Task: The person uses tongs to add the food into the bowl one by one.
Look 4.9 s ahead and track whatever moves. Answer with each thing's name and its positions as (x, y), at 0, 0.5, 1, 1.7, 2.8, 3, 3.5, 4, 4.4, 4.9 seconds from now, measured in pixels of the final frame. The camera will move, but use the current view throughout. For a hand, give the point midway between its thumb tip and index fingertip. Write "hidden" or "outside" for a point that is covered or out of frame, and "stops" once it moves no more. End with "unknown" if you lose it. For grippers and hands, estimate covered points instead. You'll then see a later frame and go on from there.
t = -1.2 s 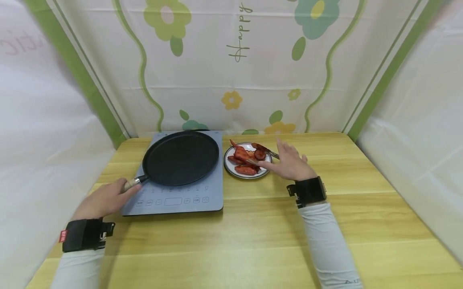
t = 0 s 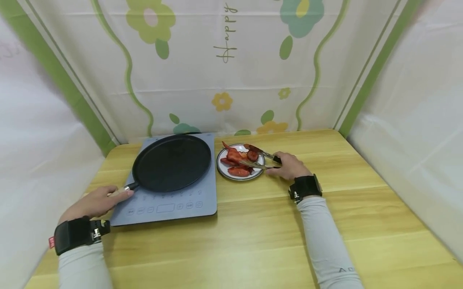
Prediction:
metal tongs with black grips: (265, 161) (263, 157) (268, 152) (267, 158) (264, 160) (264, 160) (262, 156) (260, 154) (255, 153) (247, 152)
small round red food piece: (252, 155) (252, 155) (252, 155) (252, 155) (251, 155) (251, 155) (249, 152) (246, 150) (242, 148) (235, 146)
right hand: (270, 165) (271, 163) (278, 157) (276, 165) (272, 168) (273, 168) (272, 163) (269, 161) (265, 157) (259, 156)

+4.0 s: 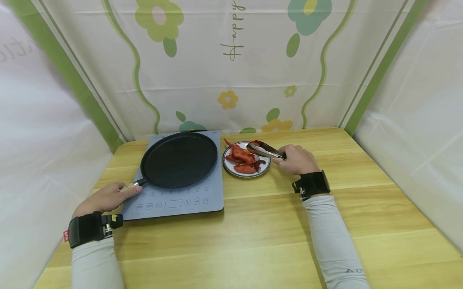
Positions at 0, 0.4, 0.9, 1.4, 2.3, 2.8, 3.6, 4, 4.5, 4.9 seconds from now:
metal tongs with black grips: (268, 150) (264, 149) (258, 148) (248, 147) (229, 152) (220, 158) (219, 161) (220, 158) (224, 153) (229, 151)
small round red food piece: (252, 147) (249, 145) (242, 143) (232, 141) (212, 146) (204, 152) (203, 158) stops
right hand: (275, 158) (272, 154) (266, 153) (256, 154) (235, 158) (228, 165) (226, 167) (229, 165) (233, 161) (237, 158)

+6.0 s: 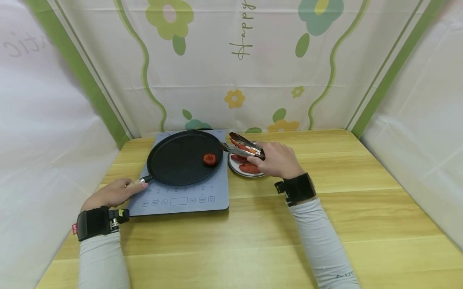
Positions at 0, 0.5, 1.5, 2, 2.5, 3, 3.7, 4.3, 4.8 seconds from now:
metal tongs with black grips: (245, 149) (246, 150) (251, 153) (252, 154) (254, 155) (256, 152) (263, 153) (267, 153) (268, 153)
large red chicken wing with pointed tip: (243, 148) (243, 148) (243, 148) (243, 148) (247, 151) (249, 149) (254, 148) stops
right hand: (251, 154) (254, 155) (259, 158) (261, 160) (262, 160) (264, 158) (273, 164) stops

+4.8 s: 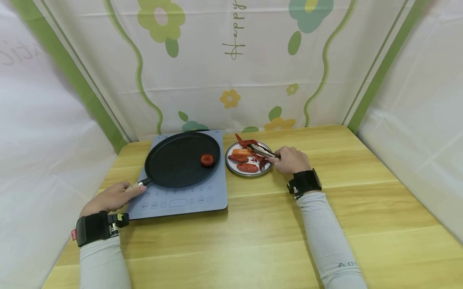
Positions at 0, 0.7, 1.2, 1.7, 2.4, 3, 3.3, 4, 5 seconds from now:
metal tongs with black grips: (264, 152) (264, 151) (263, 150) (261, 148) (260, 147) (257, 146) (253, 147) (238, 149) (227, 150)
large red chicken wing with pointed tip: (248, 144) (247, 143) (246, 142) (244, 140) (242, 137) (238, 137) (235, 138) (216, 141) (204, 150)
right hand: (272, 160) (271, 158) (269, 156) (269, 154) (267, 151) (264, 152) (261, 151) (247, 156) (238, 158)

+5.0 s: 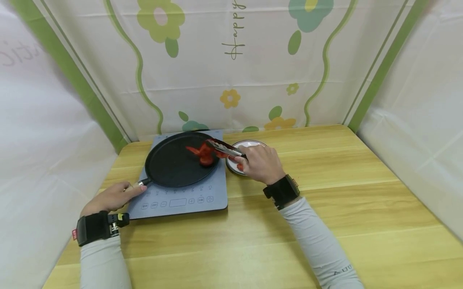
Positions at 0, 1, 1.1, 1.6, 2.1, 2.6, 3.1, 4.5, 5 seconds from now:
metal tongs with black grips: (226, 150) (207, 157) (205, 158) (200, 167) (201, 165) (200, 170) (199, 171) (244, 151) (259, 150)
large red chicken wing with pointed tip: (204, 150) (189, 158) (188, 158) (184, 165) (185, 162) (185, 173) stops
right hand: (238, 158) (219, 163) (218, 165) (213, 172) (214, 171) (210, 175) (210, 175) (252, 160) (266, 157)

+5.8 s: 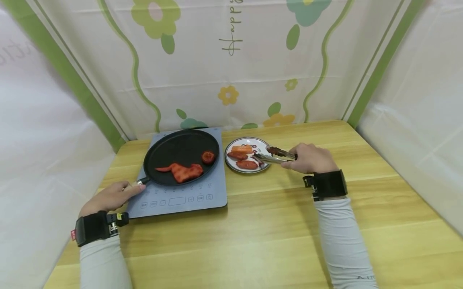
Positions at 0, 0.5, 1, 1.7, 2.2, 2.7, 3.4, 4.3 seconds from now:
metal tongs with black grips: (277, 156) (279, 159) (274, 153) (269, 155) (268, 155) (267, 153) (263, 148) (248, 148)
dark red curved food piece: (261, 161) (261, 161) (260, 153) (256, 153) (255, 153) (254, 151) (250, 145) (234, 144)
right hand: (287, 166) (286, 164) (282, 163) (275, 159) (273, 160) (273, 157) (269, 152) (254, 151)

